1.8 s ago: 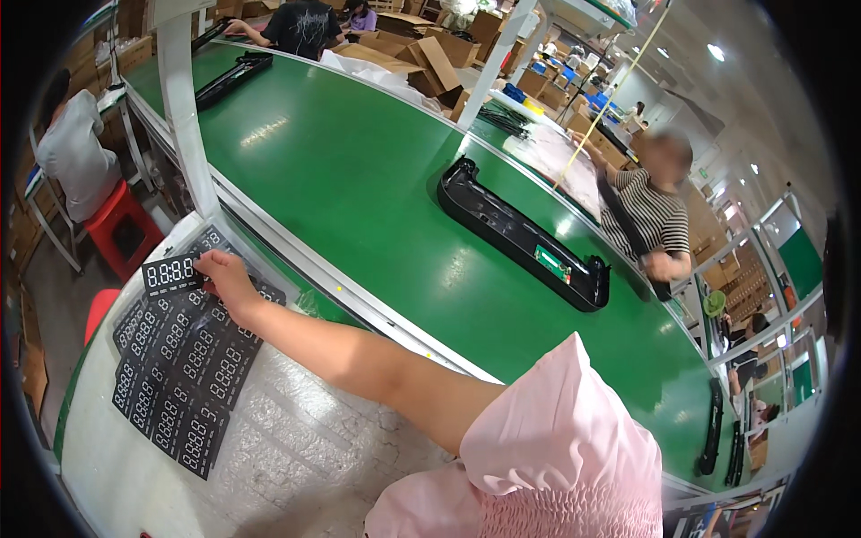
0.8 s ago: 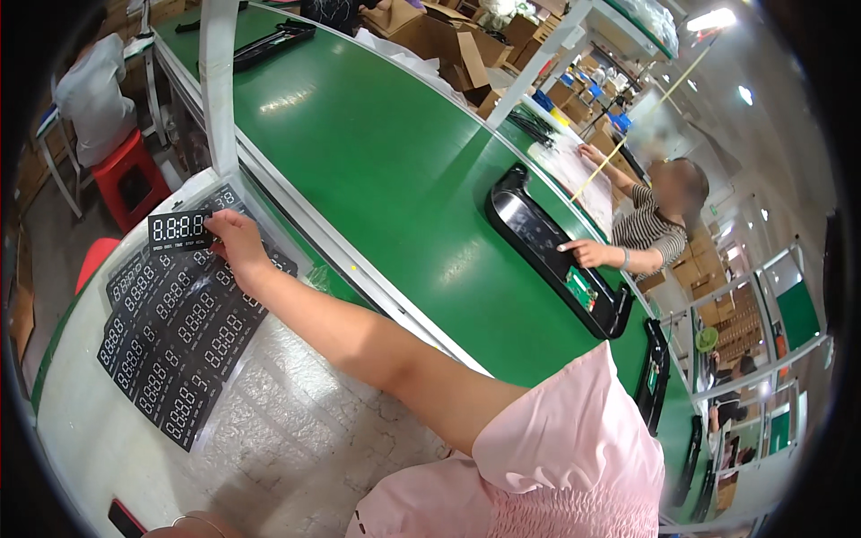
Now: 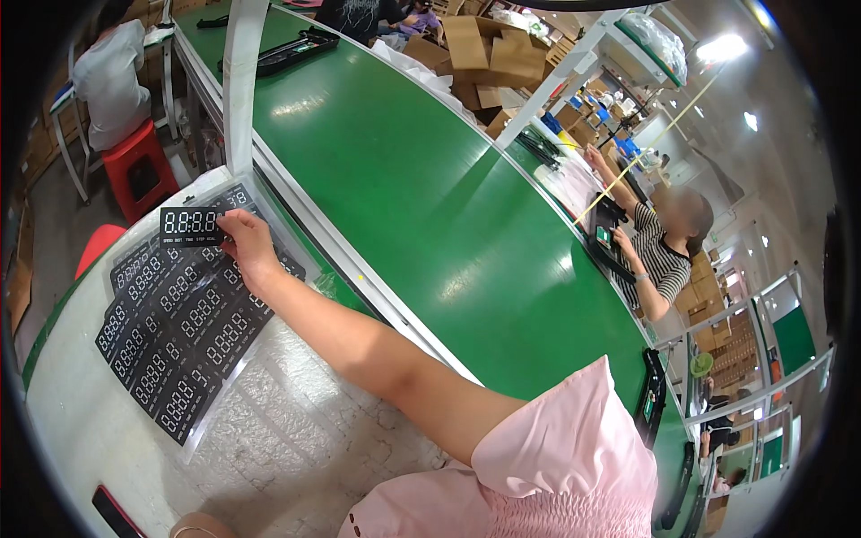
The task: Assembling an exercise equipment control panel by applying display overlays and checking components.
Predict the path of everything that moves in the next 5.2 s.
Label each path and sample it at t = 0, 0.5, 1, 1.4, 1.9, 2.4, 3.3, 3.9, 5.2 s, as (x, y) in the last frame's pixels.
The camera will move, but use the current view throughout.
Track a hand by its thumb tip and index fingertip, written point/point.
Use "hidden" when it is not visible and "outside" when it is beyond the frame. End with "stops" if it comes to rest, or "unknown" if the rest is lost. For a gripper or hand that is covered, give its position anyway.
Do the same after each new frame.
black digit display overlay sticker: (192, 226) (204, 213) (199, 213) (242, 180) (231, 190) (231, 183) (320, 91) hidden (426, 187)
black curved control panel housing: (287, 52) (287, 52) (287, 52) (287, 52) (287, 52) (287, 52) (287, 52) (316, 66) (290, 536)
right hand: (221, 217)/(218, 221) (233, 208)/(232, 208) (228, 205)/(226, 207) (276, 184)/(264, 183) (271, 183)/(257, 183) (263, 182)/(252, 183) (330, 112)/(329, 116) (291, 85)/(309, 52) (459, 240)/(438, 193)

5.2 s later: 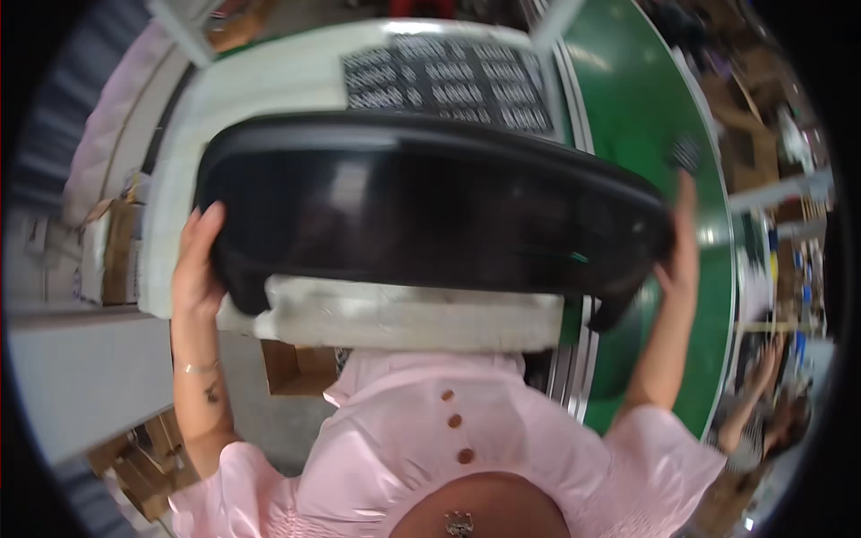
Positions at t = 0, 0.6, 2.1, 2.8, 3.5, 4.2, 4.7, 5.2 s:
black digit display overlay sticker: (683, 153) (601, 136) (479, 231) (479, 231) (477, 233) stops
black curved control panel housing: (433, 204) (419, 243) hidden (394, 247) stops
left hand: (207, 202)/(223, 188) (571, 402)/(602, 353) unknown
right hand: (683, 199)/(685, 170) (599, 185)/(617, 165) (517, 232)/(518, 202) stops

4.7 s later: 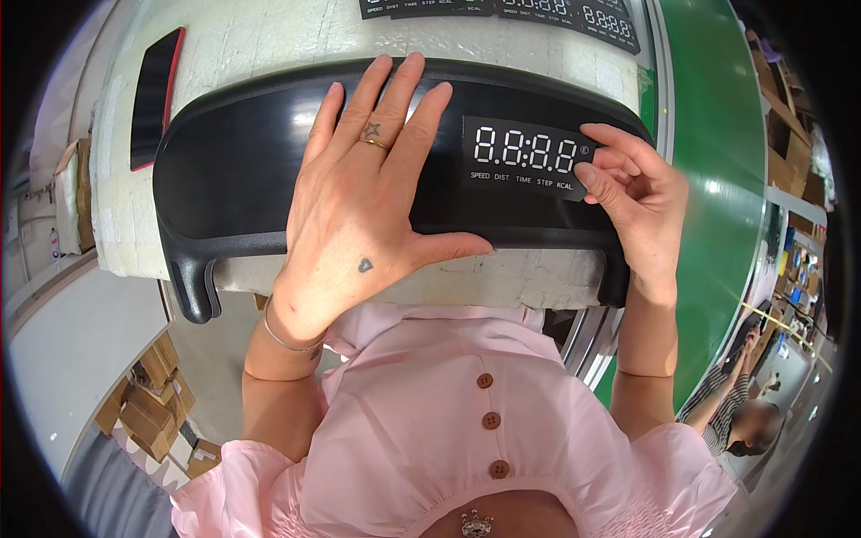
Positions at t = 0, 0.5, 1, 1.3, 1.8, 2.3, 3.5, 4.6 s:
black digit display overlay sticker: (526, 157) (523, 162) (525, 161) (523, 165) (524, 159) (516, 160) (730, 207) hidden
black curved control panel housing: (400, 157) (409, 155) (415, 151) (413, 156) (417, 151) (428, 147) (754, 203) (778, 220)
left hand: (466, 241)/(438, 90) (466, 246)/(460, 119) (467, 247)/(463, 122) (465, 250)/(457, 129) (467, 245)/(455, 125) (452, 253)/(449, 183) (466, 124)/(482, 92) outside
right hand: (576, 171)/(584, 126) (576, 175)/(582, 130) (569, 166)/(581, 131) (566, 166)/(594, 120) (567, 160)/(593, 127) (545, 184)/(600, 92) (750, 214)/(763, 221) outside

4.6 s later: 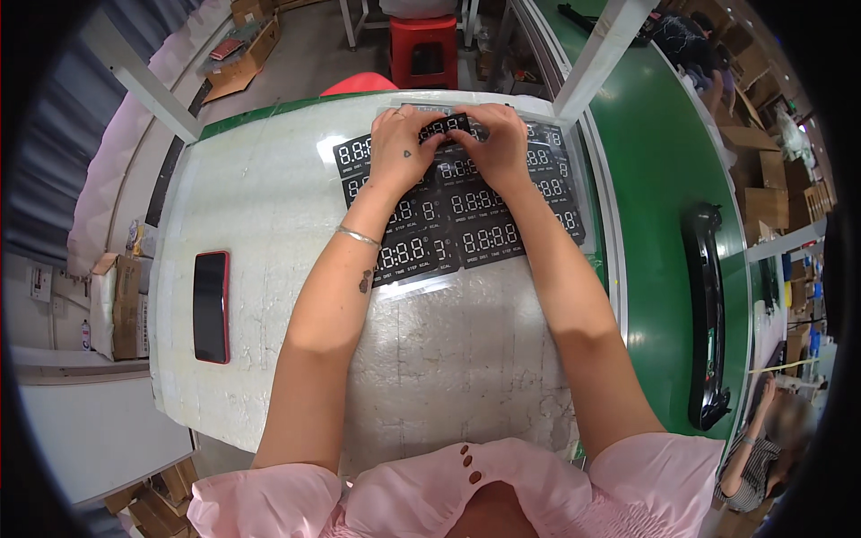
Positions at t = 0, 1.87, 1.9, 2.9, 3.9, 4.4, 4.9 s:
black digit display overlay sticker: (445, 130) (592, 130) (589, 131) (575, 132) (572, 136) (566, 134) (561, 134)
left hand: (438, 137)/(438, 112) outside outside outside outside outside outside
right hand: (453, 133)/(459, 112) (598, 156)/(596, 157) (596, 154)/(594, 154) (586, 153)/(579, 153) (578, 151)/(575, 153) stops

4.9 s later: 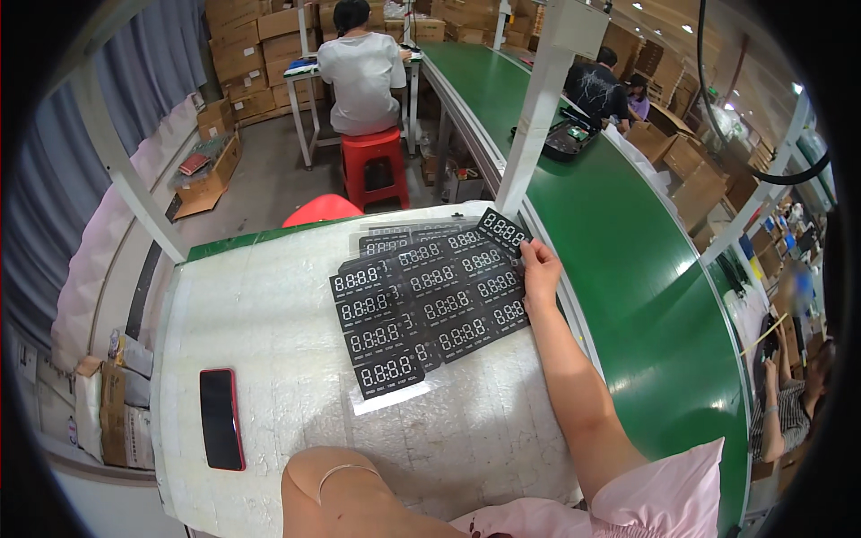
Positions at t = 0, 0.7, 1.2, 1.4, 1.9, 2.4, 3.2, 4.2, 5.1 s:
black digit display overlay sticker: (504, 231) (505, 232) (505, 227) (528, 206) (597, 156) (597, 168) (635, 293) (589, 360) (495, 443)
black curved control panel housing: (564, 139) (564, 139) (564, 139) (564, 139) (578, 154) (582, 180) (476, 458) (474, 492) (424, 494)
left hand: outside outside outside (576, 437)/(553, 427) (545, 399)/(541, 396) (547, 396)/(542, 391) (198, 467)/(206, 448) (583, 534)/(593, 507) (468, 504)/(431, 442)
right hand: (522, 242)/(524, 240) (521, 242)/(522, 244) (518, 239)/(519, 241) (544, 223)/(543, 224) (578, 178)/(600, 164) (584, 215)/(606, 181) (650, 342)/(639, 310) (622, 370)/(623, 355) (526, 439)/(522, 413)

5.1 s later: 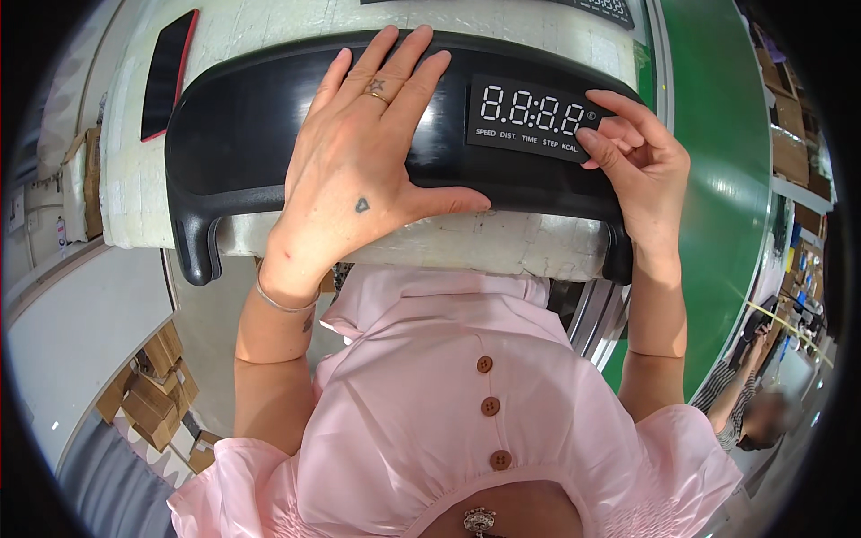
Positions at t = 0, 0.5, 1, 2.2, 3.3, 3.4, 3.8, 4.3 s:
black digit display overlay sticker: (533, 117) (530, 120) (529, 119) (525, 125) (523, 130) stops
black curved control panel housing: (404, 124) (405, 126) (401, 125) (412, 106) (444, 83) (450, 81) (455, 71) (462, 67)
left hand: (462, 197)/(444, 59) (461, 195)/(443, 57) (471, 195)/(455, 55) (464, 204)/(441, 60) (468, 213)/(448, 100) (467, 213)/(448, 100) (461, 217)/(450, 100) (462, 220)/(452, 99)
right hand: (580, 133)/(588, 92) (579, 136)/(586, 94) (577, 136)/(584, 92) (574, 140)/(578, 97) (568, 143)/(576, 99) (565, 141)/(580, 93) (564, 140)/(586, 97) (564, 132)/(590, 96)

